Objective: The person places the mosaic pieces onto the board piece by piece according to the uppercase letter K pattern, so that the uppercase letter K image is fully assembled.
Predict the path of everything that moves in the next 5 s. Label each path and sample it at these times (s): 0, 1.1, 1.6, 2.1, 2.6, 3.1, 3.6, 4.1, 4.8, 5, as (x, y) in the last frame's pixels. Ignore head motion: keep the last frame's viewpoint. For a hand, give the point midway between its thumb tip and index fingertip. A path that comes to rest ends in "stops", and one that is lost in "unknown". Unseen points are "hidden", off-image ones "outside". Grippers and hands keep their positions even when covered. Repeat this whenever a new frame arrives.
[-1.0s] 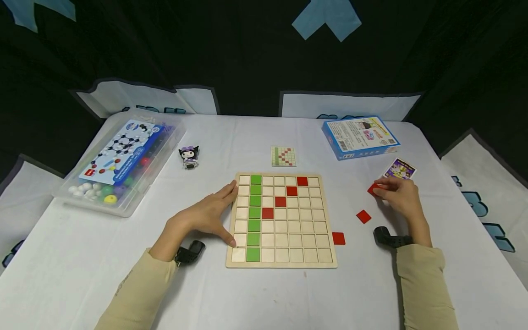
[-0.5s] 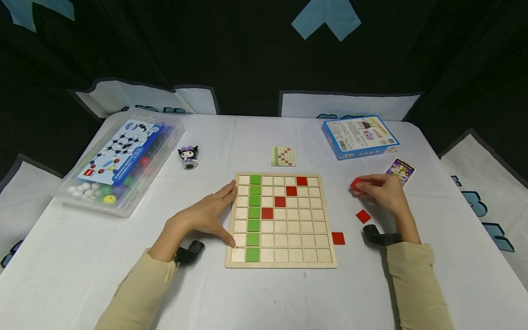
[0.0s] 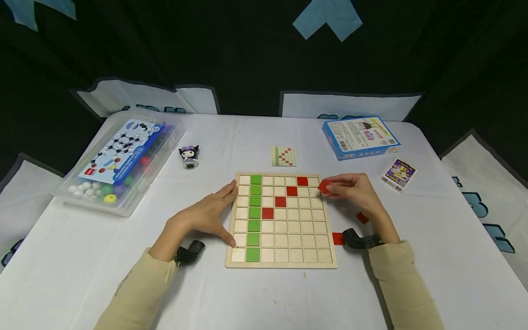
red square mosaic tile: (325, 187) (281, 222) stops
red square mosaic tile: (363, 217) (363, 217) (363, 217) (363, 217) (363, 217) (364, 216) (365, 217) (356, 211) (310, 220) (305, 223)
right hand: (319, 184) (275, 221) (275, 225) (296, 208) (358, 201) (357, 211) (354, 215) (347, 207) (302, 214) (295, 218)

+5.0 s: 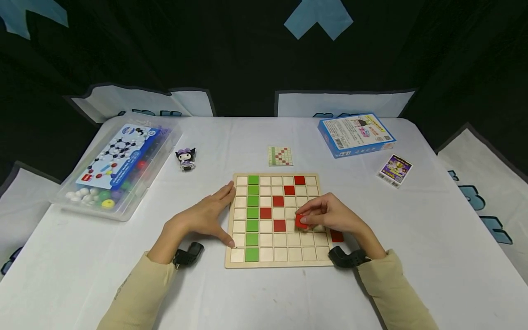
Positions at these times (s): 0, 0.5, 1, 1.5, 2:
red square mosaic tile: (303, 222) (294, 224) (294, 236) stops
right hand: (293, 217) (287, 220) (286, 235) (288, 236) (304, 224)

